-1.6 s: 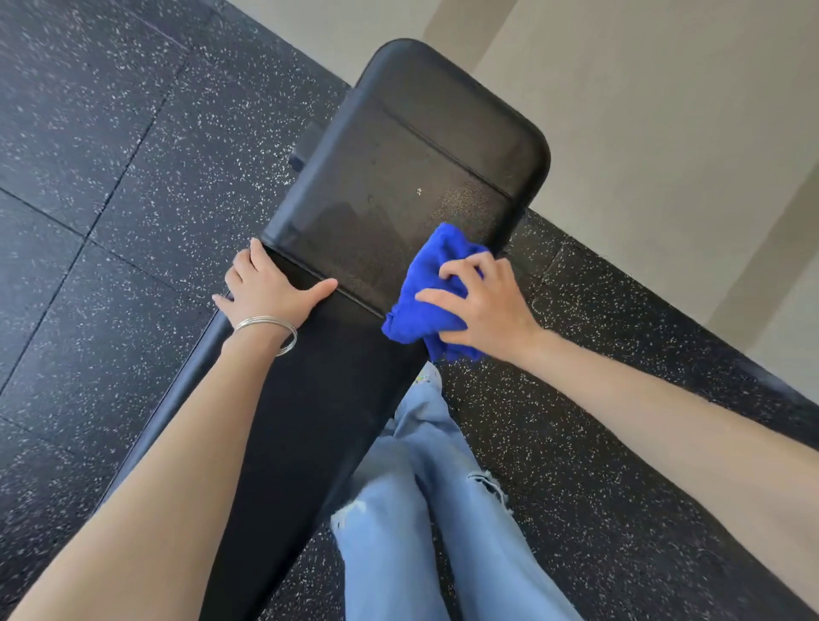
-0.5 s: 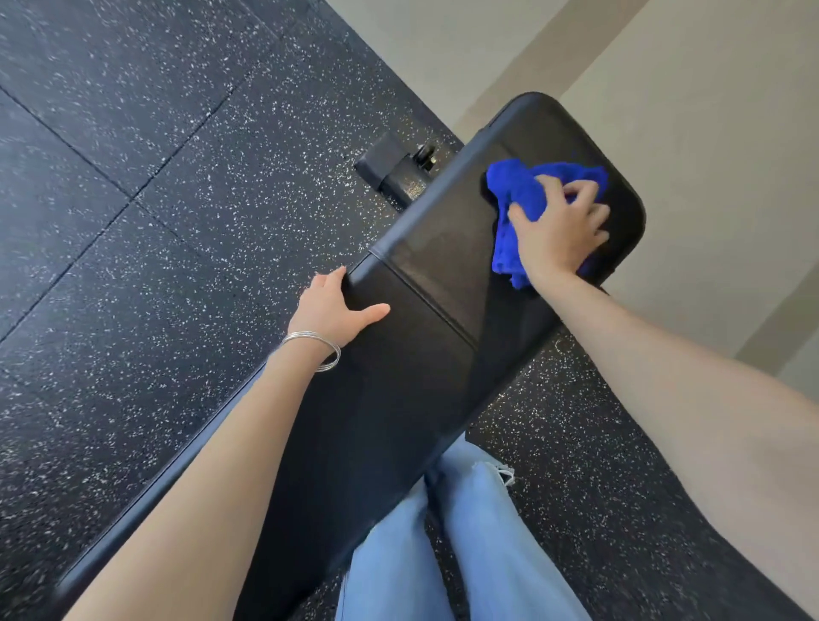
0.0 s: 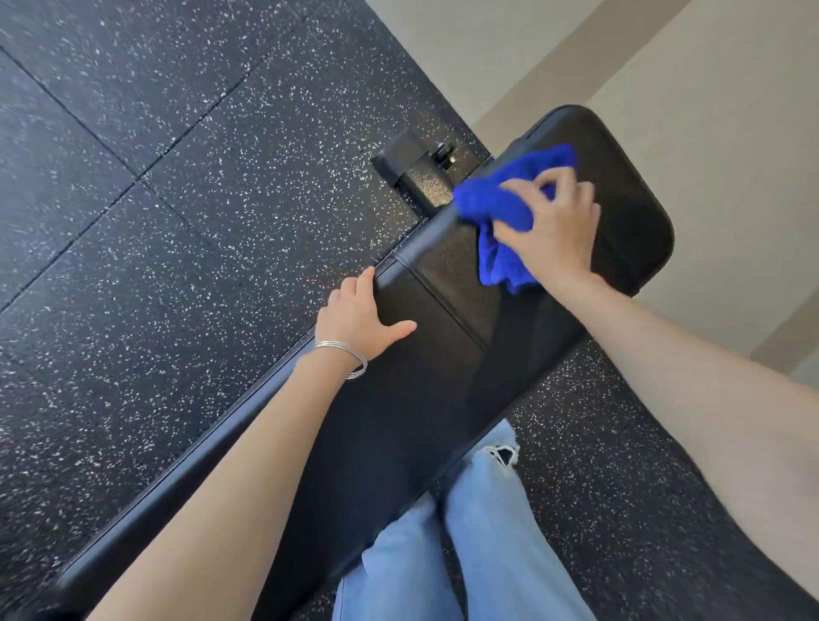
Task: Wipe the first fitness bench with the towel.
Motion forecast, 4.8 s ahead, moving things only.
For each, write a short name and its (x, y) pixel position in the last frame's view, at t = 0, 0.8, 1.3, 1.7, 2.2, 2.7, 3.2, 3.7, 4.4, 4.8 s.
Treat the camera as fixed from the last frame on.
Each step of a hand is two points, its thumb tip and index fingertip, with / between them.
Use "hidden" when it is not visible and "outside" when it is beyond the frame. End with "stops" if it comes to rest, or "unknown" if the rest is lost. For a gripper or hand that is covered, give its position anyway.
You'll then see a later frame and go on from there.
blue towel: (514, 215) (557, 159) (503, 171) (650, 246) (548, 134) (590, 269) (342, 379) (457, 383) (463, 444) (334, 512)
left hand: (412, 322)/(366, 264) (432, 300)/(372, 257) (465, 276)/(407, 224) (514, 231)/(459, 179) (512, 235)/(462, 177) (472, 301)/(419, 244) (379, 482)/(303, 467) (381, 544)/(309, 537) (380, 583)/(318, 578) (366, 592)/(302, 594)
right hand: (498, 221)/(508, 188) (548, 147)/(564, 118) (499, 176)/(492, 146) (645, 261)/(643, 227) (524, 128)/(527, 98) (583, 296)/(582, 264) (327, 409)/(317, 374) (483, 407)/(450, 385) (480, 456)/(464, 465) (350, 529)/(328, 518)

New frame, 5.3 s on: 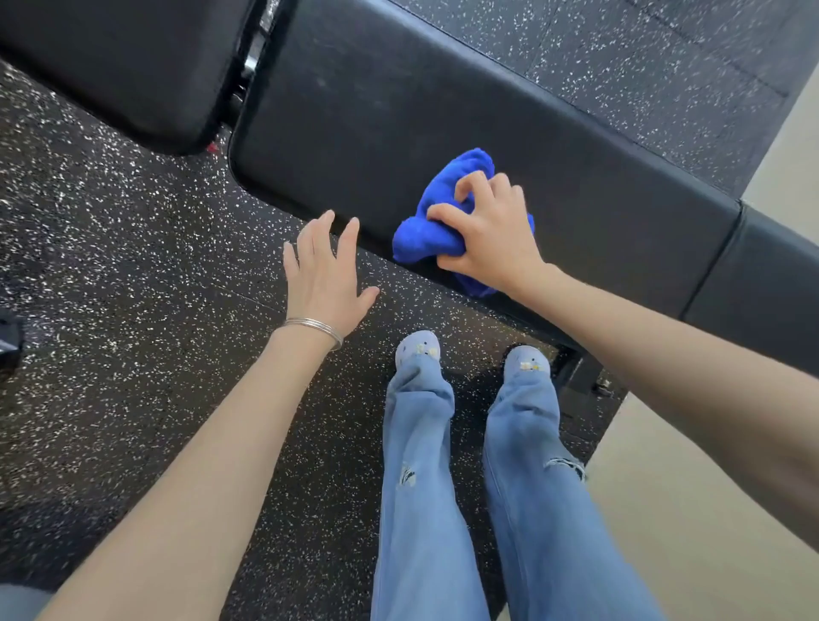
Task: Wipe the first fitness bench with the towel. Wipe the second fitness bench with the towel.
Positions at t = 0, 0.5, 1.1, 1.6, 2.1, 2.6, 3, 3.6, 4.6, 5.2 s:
blue towel: (457, 222) (459, 226) (361, 93) (522, 286) (697, 430) outside hidden hidden hidden hidden
left hand: (372, 285)/(347, 218) (354, 249)/(331, 187) (341, 239)/(317, 177) (416, 280)/(408, 213) (575, 393)/(573, 328) outside unknown
right hand: (448, 246)/(446, 217) (433, 244)/(438, 216) (340, 118)/(343, 80) (506, 314)/(510, 290) (674, 438)/(682, 407) outside unknown

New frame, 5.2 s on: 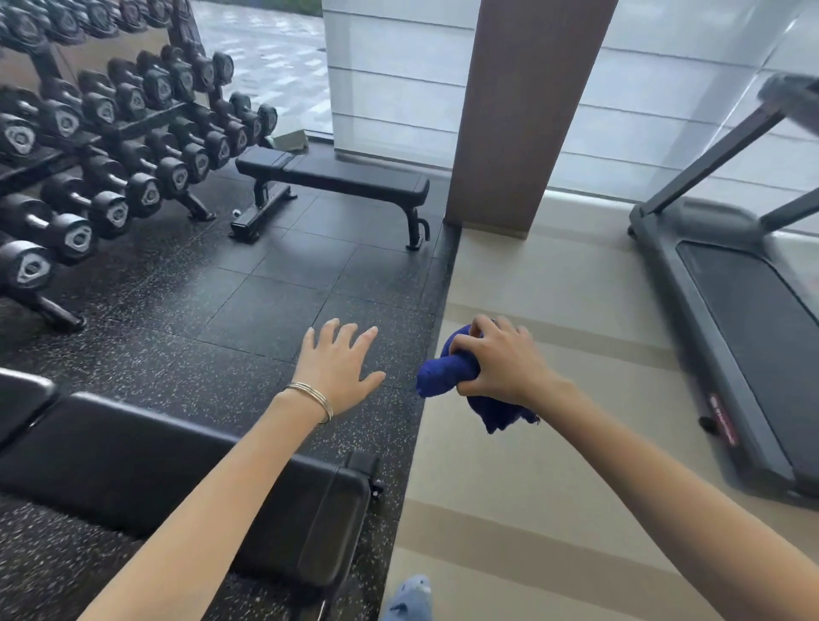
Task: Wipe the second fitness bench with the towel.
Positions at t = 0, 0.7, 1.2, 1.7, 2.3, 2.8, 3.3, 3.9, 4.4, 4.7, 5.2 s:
blue towel: (471, 376) (498, 254) (512, 186) (479, 146) (445, 132) (439, 114) (422, 121) (402, 145) (398, 177) (405, 186) (411, 189)
left hand: (383, 367)/(373, 319) (436, 256)/(426, 226) (469, 193)/(457, 169) (442, 146)/(433, 127) (417, 136)/(410, 121) (416, 120)/(410, 108) (403, 122)/(401, 114) (386, 147)/(388, 140) (382, 182)/(380, 172) (383, 184)/(383, 173) (393, 185)/(395, 174)
right hand: (456, 387)/(455, 360) (490, 259)/(484, 245) (506, 189)/(499, 178) (474, 149)/(469, 141) (440, 133)/(436, 127) (434, 116)/(431, 112) (418, 121)/(417, 119) (399, 145)/(400, 144) (392, 177)/(396, 176) (403, 190)/(403, 186) (407, 193)/(409, 188)

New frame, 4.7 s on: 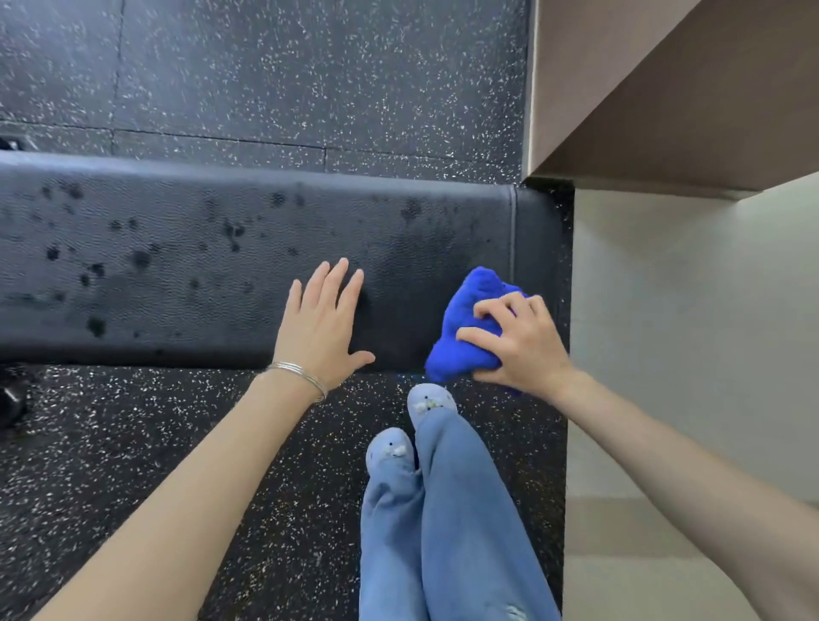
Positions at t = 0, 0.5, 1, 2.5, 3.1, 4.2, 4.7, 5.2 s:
blue towel: (473, 327) (504, 343) (531, 263) (325, 200) (284, 276) (480, 352) (195, 299) (334, 264)
left hand: (375, 349)/(355, 262) (422, 339)/(412, 253) (425, 327)/(426, 248) (182, 269)/(165, 167) (192, 306)/(192, 208) (209, 382)/(214, 296) (79, 338)/(75, 246) (44, 296)/(40, 204)
right hand: (472, 362)/(467, 333) (490, 375)/(494, 338) (519, 276)/(531, 246) (313, 212)/(327, 182) (258, 303)/(270, 268) (471, 336)/(502, 328) (155, 316)/(179, 278) (308, 258)/(347, 245)

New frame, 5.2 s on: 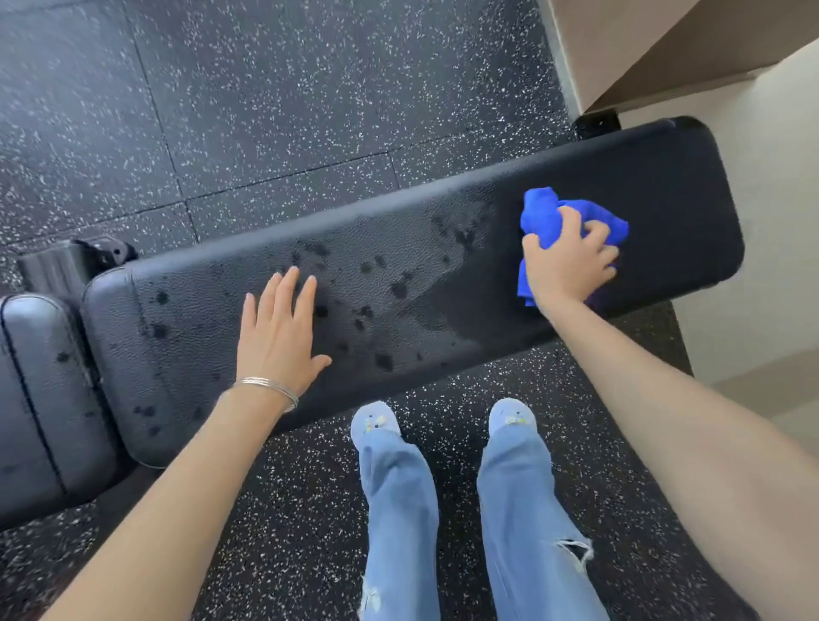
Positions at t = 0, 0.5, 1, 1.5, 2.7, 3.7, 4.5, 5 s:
blue towel: (561, 237) (437, 248) (348, 222) (505, 180) (312, 269) (314, 360) (384, 266) (365, 343)
left hand: (329, 353)/(305, 271) (296, 361)/(267, 280) (297, 365)/(271, 287) (300, 360)/(272, 285) (129, 422)/(95, 347) (176, 434)/(150, 359) (201, 431)/(153, 354) (124, 448)/(101, 369)
right hand: (535, 239)/(562, 217) (445, 282)/(434, 240) (320, 231)/(330, 198) (490, 170)/(499, 142) (289, 275)/(312, 248) (288, 408)/(291, 370) (361, 277)/(373, 245) (364, 384)/(352, 345)

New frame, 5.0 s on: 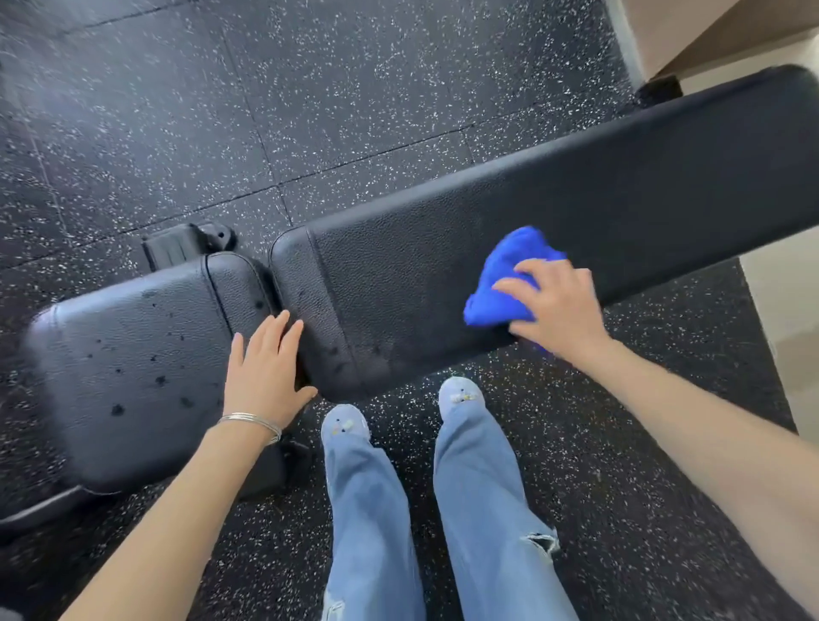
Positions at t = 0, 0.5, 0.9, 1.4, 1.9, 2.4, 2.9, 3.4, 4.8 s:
blue towel: (516, 284) (372, 369) (364, 346) (384, 314) (573, 215) (443, 242) (435, 181) (315, 285) (190, 236)
left hand: (316, 382)/(293, 313) (252, 392)/(234, 318) (293, 385)/(288, 308) (307, 375)/(295, 299) (356, 332)/(338, 260) (322, 317)/(294, 250) (311, 323)/(275, 261) (243, 373)/(204, 311) (200, 408)/(177, 343)
right hand: (515, 322)/(504, 287) (362, 424)/(350, 381) (348, 388)/(348, 348) (376, 346)/(377, 304) (559, 212)/(575, 191) (460, 272)/(435, 247) (414, 188)/(422, 161) (321, 321)/(308, 299) (173, 247)/(174, 211)

